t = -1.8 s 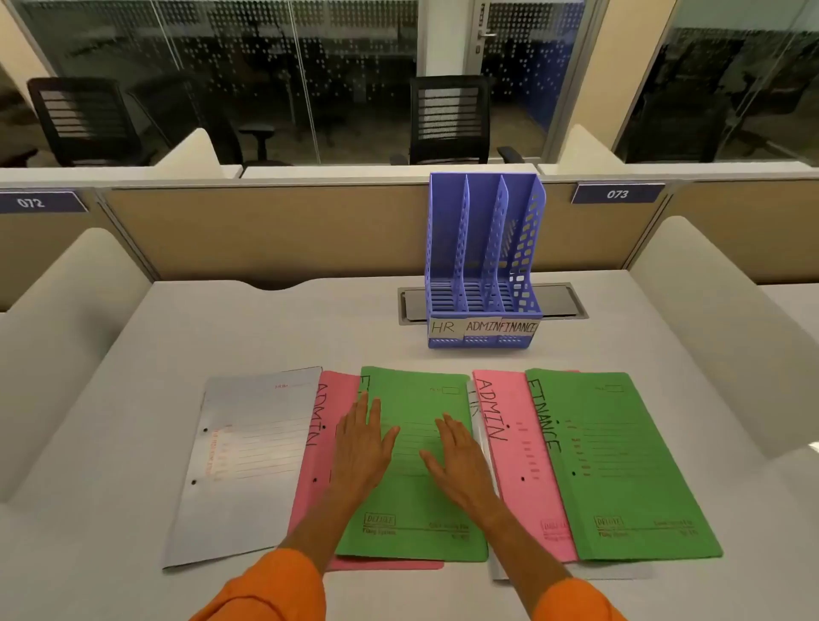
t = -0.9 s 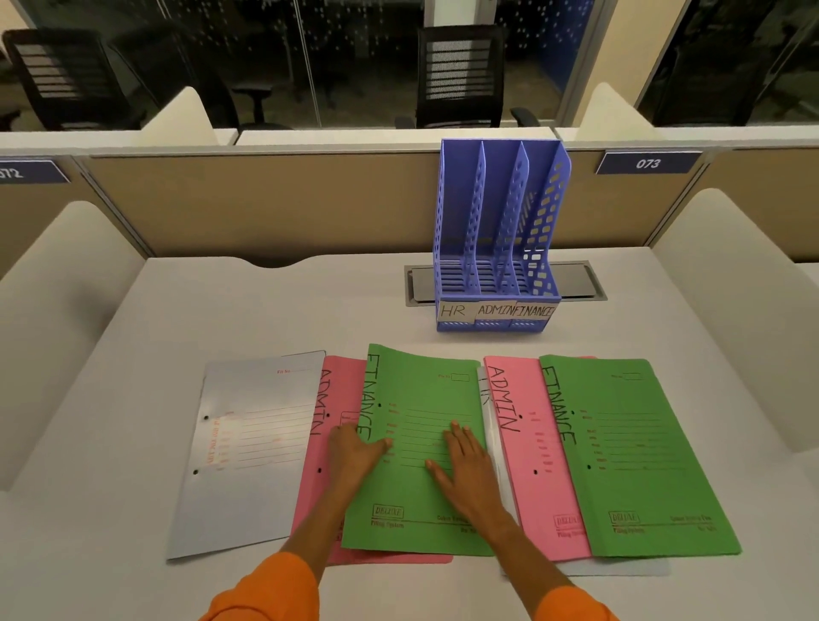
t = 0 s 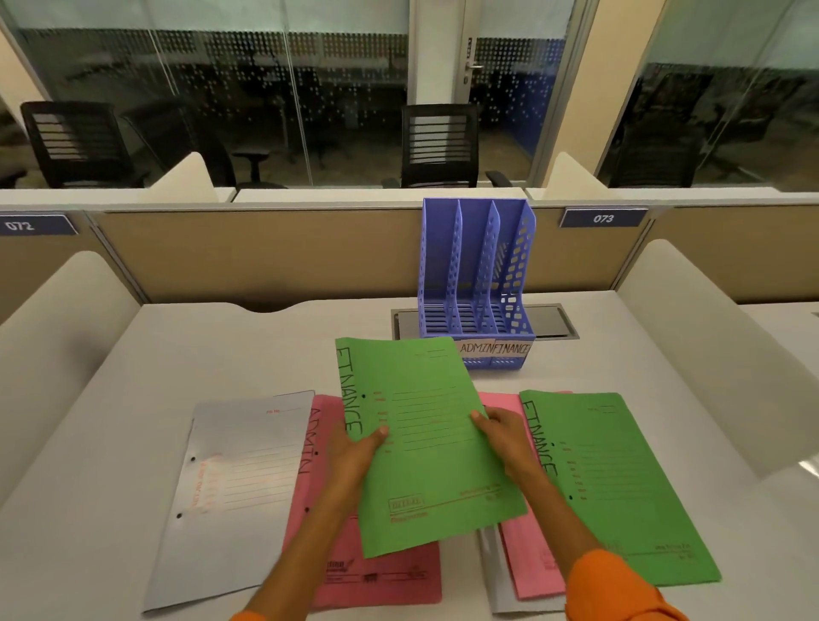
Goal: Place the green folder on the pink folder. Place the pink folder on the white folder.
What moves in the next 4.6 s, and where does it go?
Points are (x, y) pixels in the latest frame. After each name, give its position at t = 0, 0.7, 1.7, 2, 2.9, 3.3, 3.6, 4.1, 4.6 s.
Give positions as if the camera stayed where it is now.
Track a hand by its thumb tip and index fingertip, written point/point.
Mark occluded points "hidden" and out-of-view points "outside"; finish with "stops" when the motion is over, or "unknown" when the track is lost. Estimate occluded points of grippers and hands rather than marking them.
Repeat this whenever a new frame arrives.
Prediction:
green FINANCE folder: (422, 438) (579, 462) (624, 482) (616, 481) (628, 477) stops
pink ADMIN folder: (527, 544) (527, 544) (527, 544) (527, 544) (544, 485) (549, 485) (543, 490) (467, 488) (372, 503)
left hand: (389, 432)/(377, 413) (534, 476)/(529, 448) (580, 492)/(575, 468) (556, 480)/(544, 449) (530, 498)/(514, 479) (525, 496)/(508, 466) (499, 489)/(485, 462) (418, 483)/(401, 455) (332, 502)/(322, 472)
right hand: (472, 414)/(467, 420) (635, 454)/(642, 466) (678, 484)/(681, 471) (666, 473)/(670, 456) (548, 482)/(576, 448) (556, 482)/(572, 450) (562, 480)/(576, 451) (499, 446)/(515, 447) (440, 477)/(451, 455)

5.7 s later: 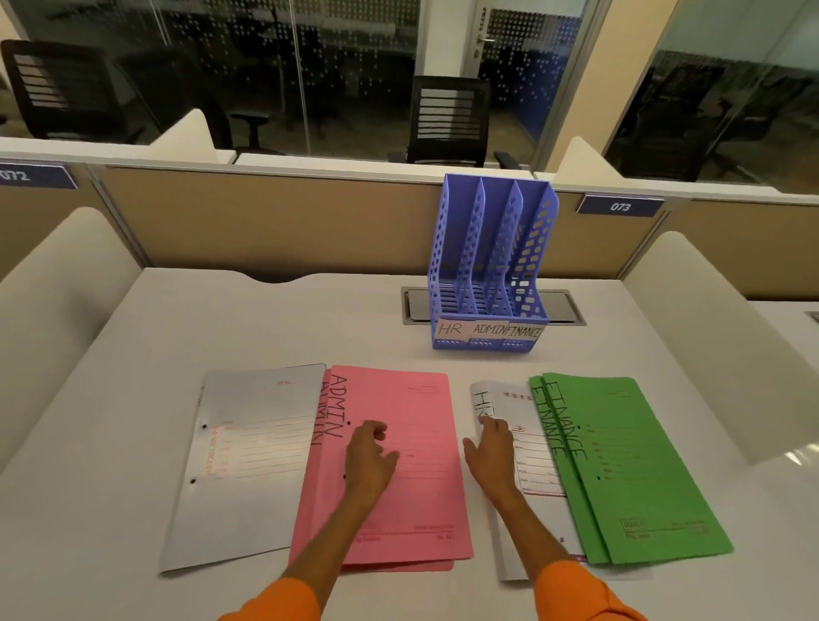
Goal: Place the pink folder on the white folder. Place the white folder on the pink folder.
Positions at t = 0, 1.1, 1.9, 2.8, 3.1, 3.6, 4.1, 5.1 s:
white HR folder with red print: (535, 474) (555, 477) (531, 474) (350, 455) (273, 461) (277, 453) (307, 438) (223, 458)
white folder with faint orange print: (250, 458) (250, 458) (250, 458) (250, 458) (250, 458) (195, 429) (205, 461) (97, 456)
left hand: (403, 458)/(391, 433) (529, 484)/(505, 469) (483, 470)/(455, 445) (292, 453)/(264, 436) (220, 470)/(196, 454) (190, 457)/(193, 460) (198, 475)/(160, 471) (112, 471)/(114, 471)
right hand: (474, 443)/(489, 422) (567, 485)/(599, 460) (567, 482)/(599, 463) (396, 428)/(395, 431) (332, 434)/(333, 430) (338, 420)/(341, 413) (358, 410)/(359, 405) (280, 433)/(290, 421)

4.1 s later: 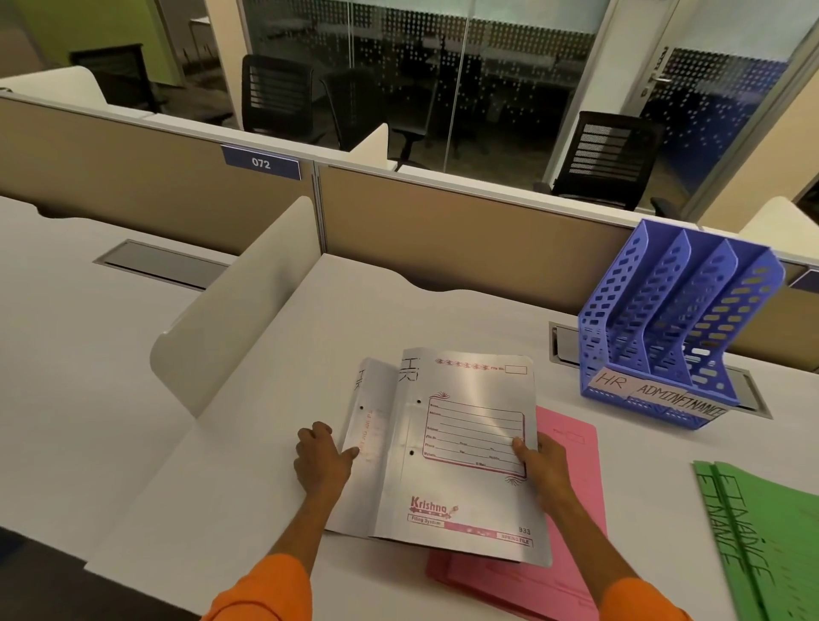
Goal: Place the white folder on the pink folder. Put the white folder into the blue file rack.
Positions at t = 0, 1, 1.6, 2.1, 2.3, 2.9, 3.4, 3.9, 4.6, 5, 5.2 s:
white HR folder with red print: (466, 452) (386, 445) (376, 446) stops
white folder with faint orange print: (367, 442) (314, 414) (321, 429) stops
left hand: (358, 452)/(328, 438) (300, 427)/(300, 427) (326, 447)/(305, 427) (347, 437)/(329, 409) (368, 436)/(348, 409) (433, 451)/(411, 422) (485, 471)/(465, 437) (463, 473)/(442, 437) (340, 451)/(317, 422) (329, 443)/(304, 422) (342, 437)/(316, 417)
right hand: (515, 439)/(513, 434) (435, 437)/(442, 428) (415, 450)/(432, 439) (427, 440)/(452, 417) (434, 444)/(461, 417) (507, 460)/(533, 438) (572, 489)/(597, 467) (540, 484)/(565, 461) (406, 470)/(429, 436) (384, 492)/(407, 454) (387, 488)/(410, 455)

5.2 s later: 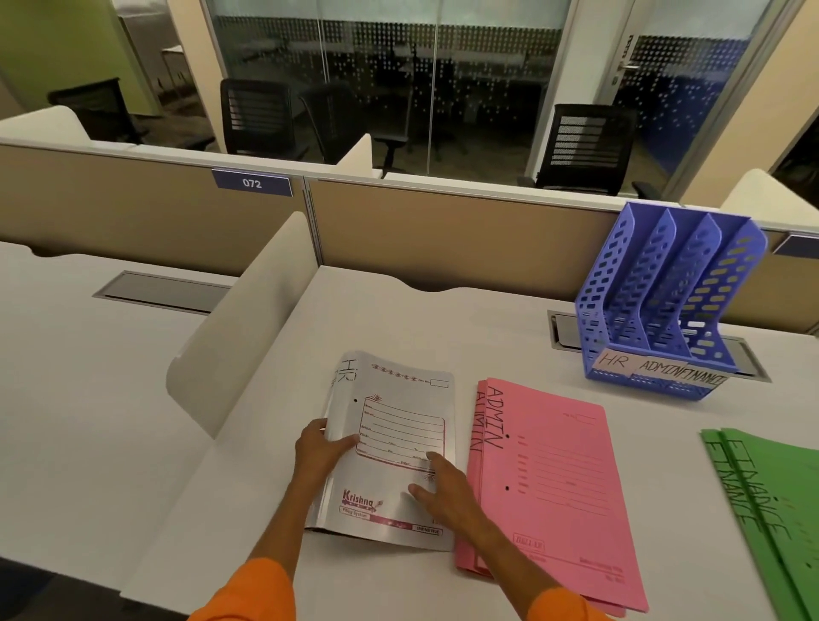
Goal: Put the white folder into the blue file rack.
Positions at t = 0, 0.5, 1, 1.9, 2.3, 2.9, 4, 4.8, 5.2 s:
white HR folder with red print: (392, 448) (411, 391) (532, 344) (712, 330) (769, 294) hidden hidden (645, 273) (645, 273)
left hand: (360, 440)/(332, 424) (388, 386)/(357, 366) (508, 379)/(512, 370) (670, 499)/(639, 428) (587, 550)/(588, 438) unknown
right hand: (409, 486)/(427, 451) (409, 406)/(424, 385) (478, 350)/(521, 324) (710, 339)/(724, 337) (772, 296)/(800, 294) unknown

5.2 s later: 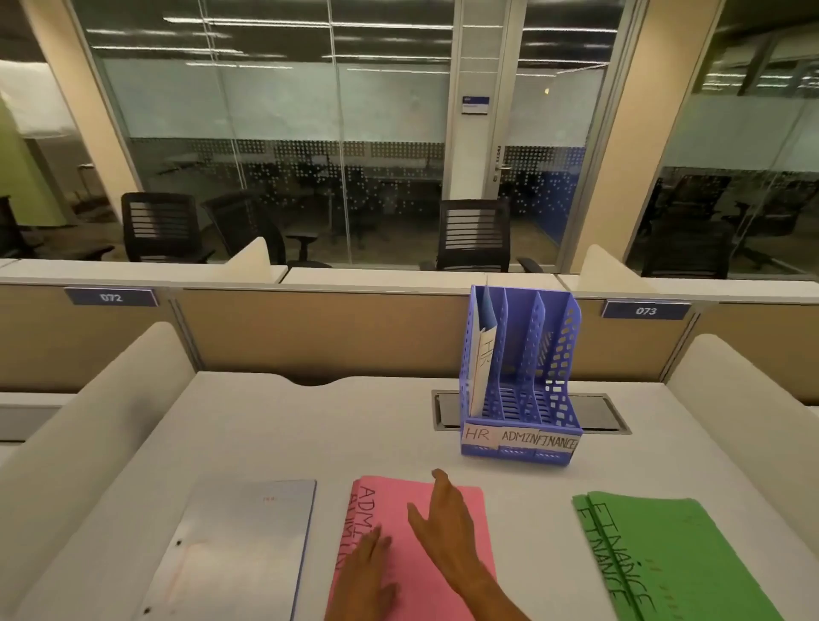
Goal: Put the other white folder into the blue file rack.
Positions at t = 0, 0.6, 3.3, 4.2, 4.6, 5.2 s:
white folder with faint orange print: (237, 551) (237, 551) (512, 470) (567, 384) hidden hidden
left hand: (395, 577)/(382, 521) (209, 604)/(192, 564) (449, 565)/(453, 512) unknown
right hand: (410, 503)/(434, 470) (250, 605)/(271, 560) (524, 531)/(535, 519) (572, 364)/(581, 371) unknown

